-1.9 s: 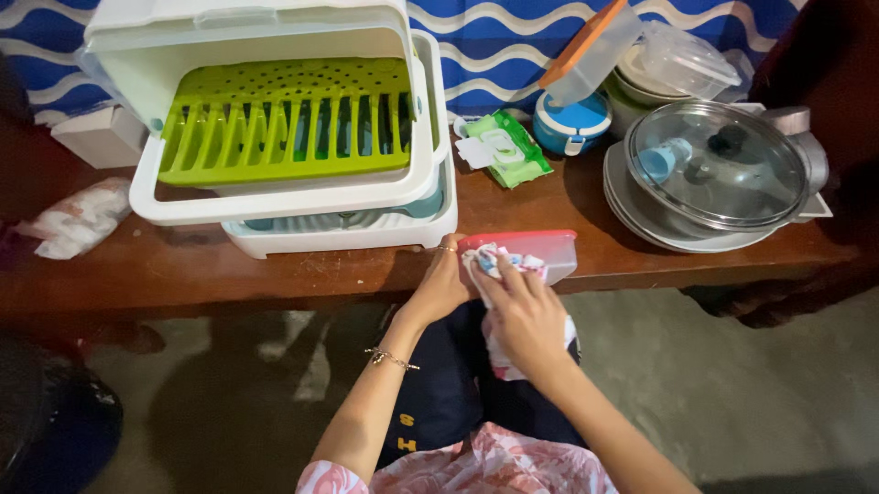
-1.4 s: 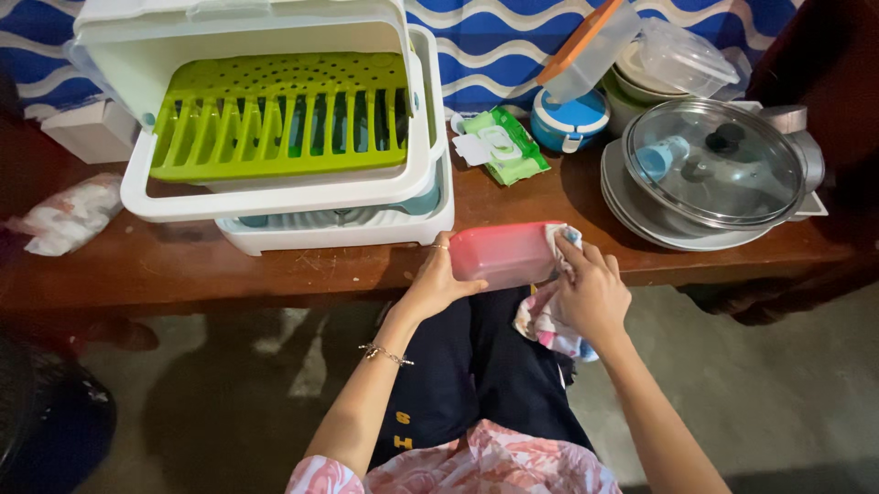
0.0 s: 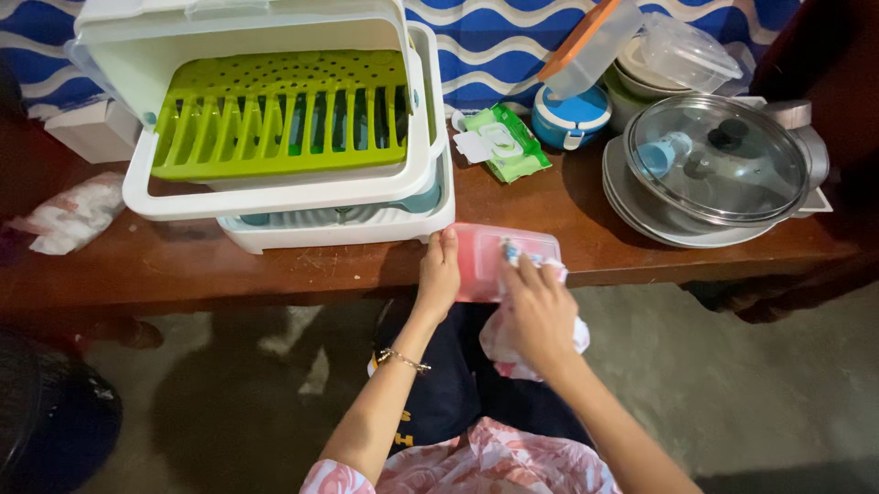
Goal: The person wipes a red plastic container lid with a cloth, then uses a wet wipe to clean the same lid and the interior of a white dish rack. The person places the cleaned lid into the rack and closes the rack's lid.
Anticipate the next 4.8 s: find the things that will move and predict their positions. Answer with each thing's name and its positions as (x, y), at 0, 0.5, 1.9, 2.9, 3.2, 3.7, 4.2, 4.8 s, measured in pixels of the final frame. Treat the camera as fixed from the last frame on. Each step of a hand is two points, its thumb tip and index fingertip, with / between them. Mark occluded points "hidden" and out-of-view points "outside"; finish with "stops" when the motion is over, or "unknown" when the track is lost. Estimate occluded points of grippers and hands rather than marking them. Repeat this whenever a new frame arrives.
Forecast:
white patterned cloth: (525, 322) (545, 316) (527, 324) (518, 323) (514, 314) (541, 315) (506, 316) (548, 313)
left hand: (449, 231)/(449, 225) (441, 236)/(441, 231) (486, 273)/(446, 226) (462, 250)/(462, 245) (461, 250)/(466, 250) (462, 252)/(461, 253) (461, 247)/(462, 249) (467, 261)/(460, 246)
right hand: (512, 296)/(504, 255) (546, 282)/(534, 242) (531, 289)/(520, 250) (506, 296)/(502, 270) (485, 313)/(476, 281) (544, 289)/(539, 259) (480, 314)/(467, 281) (558, 273)/(558, 238)

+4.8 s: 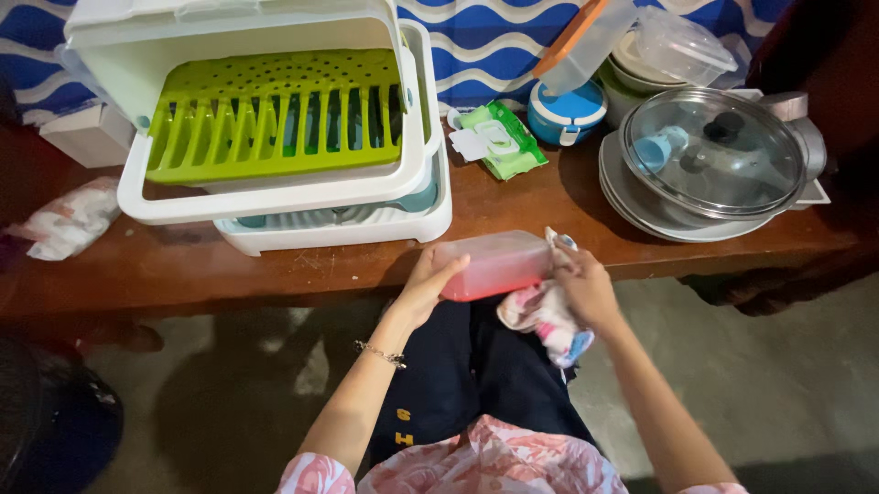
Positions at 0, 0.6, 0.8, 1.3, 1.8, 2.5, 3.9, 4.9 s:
clear plastic container with red lid: (493, 265) (491, 271) (494, 274) (497, 275) (502, 265) (504, 213) (489, 233) (486, 245)
white patterned cloth: (547, 309) (555, 337) (549, 339) (566, 344) (580, 342) (525, 315) (578, 237) (545, 284)
left hand: (464, 259)/(457, 243) (470, 306)/(462, 226) (490, 311)/(475, 230) (489, 310)/(474, 231) (495, 303)/(474, 225) (466, 209)/(507, 216) (455, 216)/(487, 212) (454, 225)/(488, 230)
right hand: (556, 269)/(555, 234) (549, 300)/(549, 263) (544, 308)/(546, 268) (534, 303)/(542, 271) (590, 297)/(591, 292) (508, 287)/(495, 252) (515, 196)/(483, 166) (510, 220)/(488, 171)

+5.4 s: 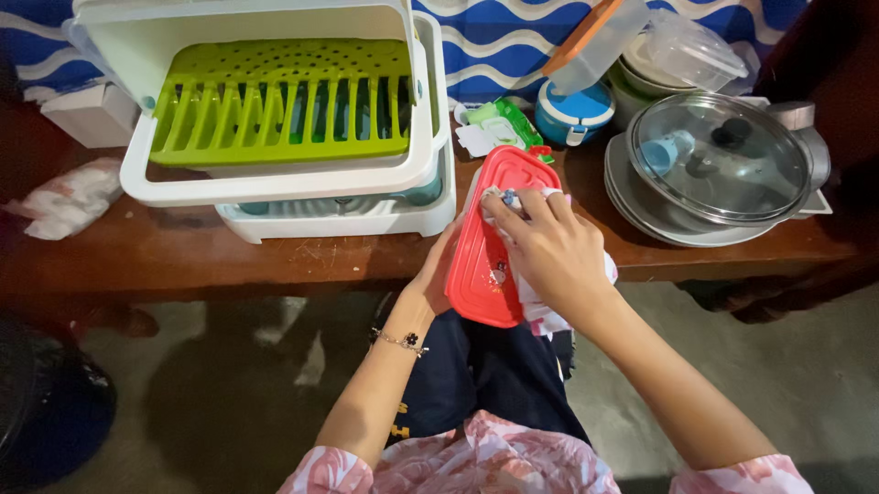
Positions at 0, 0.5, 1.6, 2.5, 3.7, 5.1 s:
clear plastic container with red lid: (494, 239) (489, 235) (487, 208) (485, 216) (488, 201) (478, 191)
white patterned cloth: (549, 281) (554, 254) (529, 314) (549, 255) (514, 327) (509, 304)
left hand: (458, 219)/(492, 219) (459, 217)/(491, 218) (442, 202)/(478, 200) (456, 202)/(484, 195) (449, 195)/(482, 196) (431, 193)/(467, 194)
right hand: (507, 232)/(483, 195) (521, 194)/(506, 157) (501, 258)/(485, 214) (508, 204)/(484, 152) (479, 267)/(491, 257) (474, 243)/(477, 230)

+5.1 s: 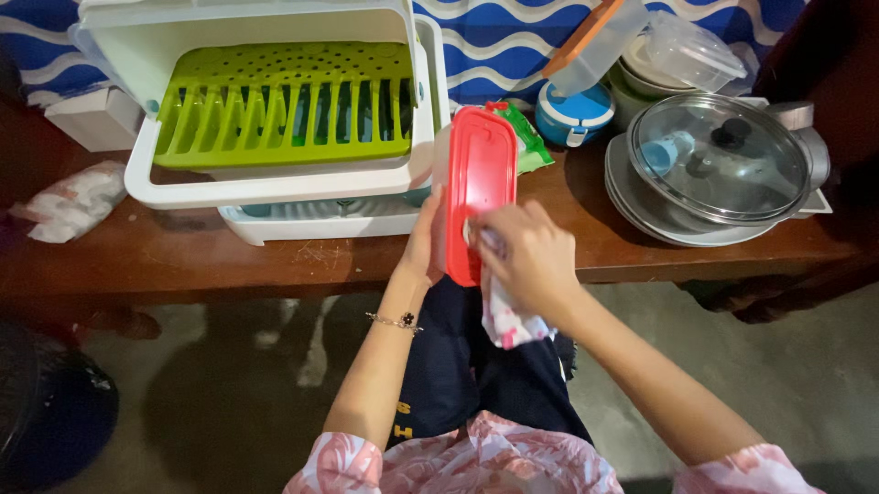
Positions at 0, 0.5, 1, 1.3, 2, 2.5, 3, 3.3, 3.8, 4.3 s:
clear plastic container with red lid: (479, 192) (479, 208) (473, 203) (469, 201) (487, 206) (480, 184) (489, 207) (486, 207) (487, 210) (477, 202)
white patterned cloth: (511, 305) (546, 253) (543, 300) (534, 289) (558, 265) (537, 306) (564, 232) (546, 279) (553, 252) (539, 279)
left hand: (433, 194)/(468, 195) (436, 203)/(472, 200) (429, 196)/(469, 196) (424, 194)/(460, 187) (450, 175)/(457, 151) (444, 157)/(439, 121) (461, 182)/(453, 145) (458, 182)/(449, 149) (457, 187)/(445, 151) (446, 178)/(434, 144)
right hand: (476, 244)/(479, 231) (525, 189)/(522, 178) (503, 252)/(506, 238) (510, 235)/(518, 223) (534, 198)/(538, 193) (507, 251)/(520, 229) (535, 170)/(543, 154) (514, 229)/(528, 205) (521, 196)/(533, 179) (510, 226)/(523, 207)

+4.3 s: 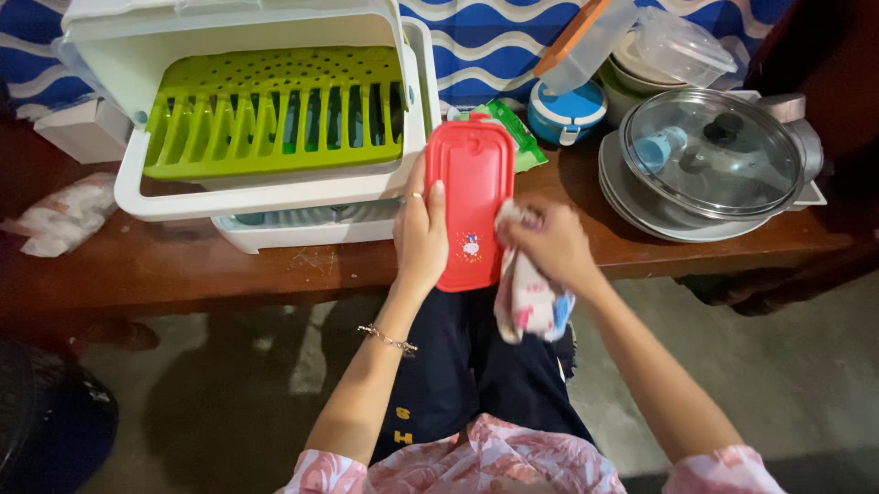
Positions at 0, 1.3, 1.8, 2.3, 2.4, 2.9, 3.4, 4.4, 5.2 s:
clear plastic container with red lid: (470, 204) (469, 167) (490, 150) (501, 171) (502, 170) (497, 159) (509, 151) stops
white patterned cloth: (530, 284) (556, 198) (545, 145) (553, 128) stops
green wet wipes pack: (515, 130) (515, 130) (515, 130) (515, 130) (515, 130) (515, 130) (493, 124) (512, 95) (506, 98)
left hand: (437, 182)/(425, 148) (450, 172)/(440, 141) (480, 181)/(467, 176) (488, 197)/(479, 170) (483, 218)/(477, 188) (483, 223)/(480, 196) (484, 155)/(475, 148) (490, 147)/(472, 121) (483, 151)/(471, 122)
right hand: (504, 228)/(517, 208) (561, 159)/(577, 141) (555, 194)/(559, 182) (548, 217)/(548, 211) (552, 218)/(552, 213) (568, 204)/(584, 194) (571, 165)/(569, 154) (520, 129)/(522, 120) (509, 149)/(512, 131)

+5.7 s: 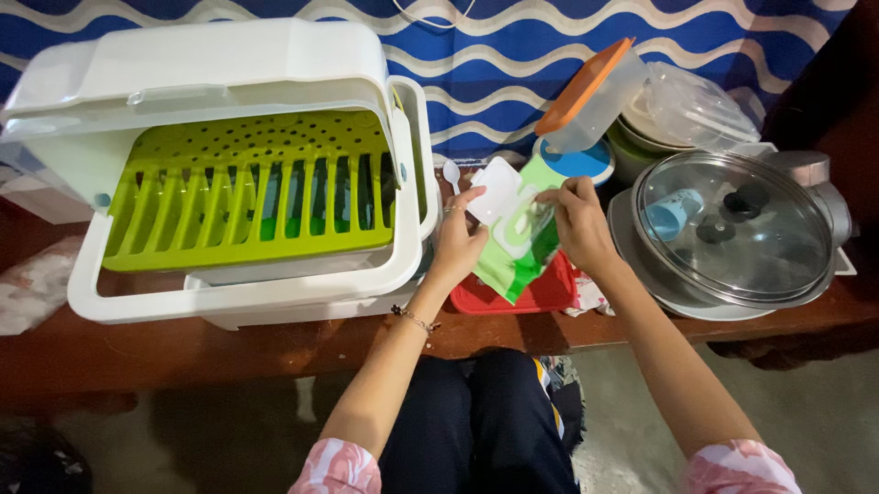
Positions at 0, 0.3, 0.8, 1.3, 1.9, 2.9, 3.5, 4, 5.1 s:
green wet wipes pack: (522, 226) (532, 228) (541, 226) (539, 223) (530, 228) stops
left hand: (481, 227)/(479, 190) (492, 231)/(489, 189) (523, 229)/(521, 227) (513, 221)/(512, 216) (514, 228)/(508, 221) (508, 225)/(504, 223) (513, 223)/(505, 225) (513, 230)/(497, 226) (494, 202)/(490, 207)
right hand: (551, 207)/(543, 199) (552, 209)/(593, 180) (556, 208)/(599, 184) (547, 208)/(591, 185) (544, 205)/(590, 177) stops

